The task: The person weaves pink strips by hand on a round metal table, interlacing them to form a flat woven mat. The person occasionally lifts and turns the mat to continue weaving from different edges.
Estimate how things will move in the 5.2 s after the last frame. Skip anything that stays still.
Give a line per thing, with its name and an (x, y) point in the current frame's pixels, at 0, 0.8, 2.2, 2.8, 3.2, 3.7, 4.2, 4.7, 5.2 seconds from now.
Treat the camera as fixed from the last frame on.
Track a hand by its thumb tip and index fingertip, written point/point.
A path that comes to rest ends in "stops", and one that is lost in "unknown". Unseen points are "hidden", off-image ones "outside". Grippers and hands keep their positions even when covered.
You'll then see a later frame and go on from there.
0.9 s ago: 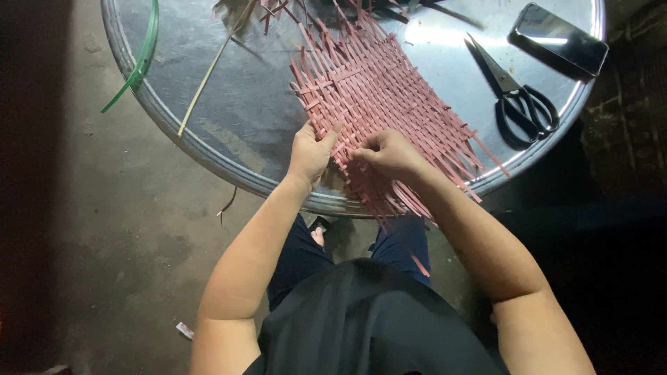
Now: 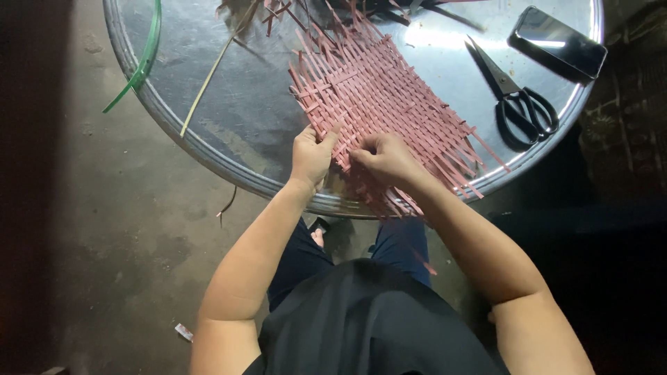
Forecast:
right hand: (352, 159)/(354, 163) (348, 150)/(357, 155) (343, 163)/(338, 154) (354, 167)/(356, 163) (356, 168)/(354, 164) (363, 164)/(362, 161) (361, 165)/(355, 155) (363, 167)/(356, 161) (364, 167)/(355, 162)

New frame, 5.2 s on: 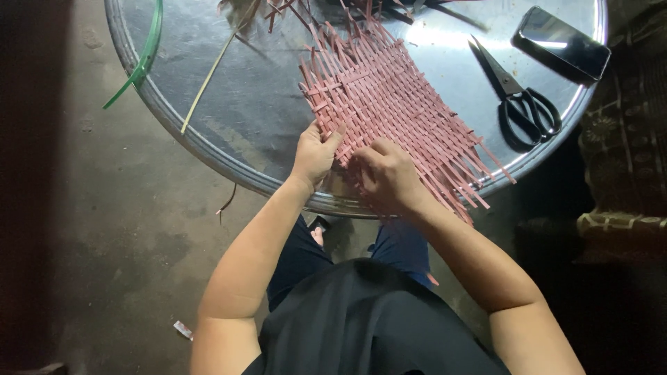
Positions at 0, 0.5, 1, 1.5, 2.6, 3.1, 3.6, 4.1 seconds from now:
left hand: (346, 123)/(344, 115) (349, 129)/(348, 119) (349, 133)/(350, 126) (352, 126)/(353, 129) (344, 130)/(348, 125) (342, 132)/(343, 126) (346, 132)/(348, 128) (345, 136)/(347, 136)

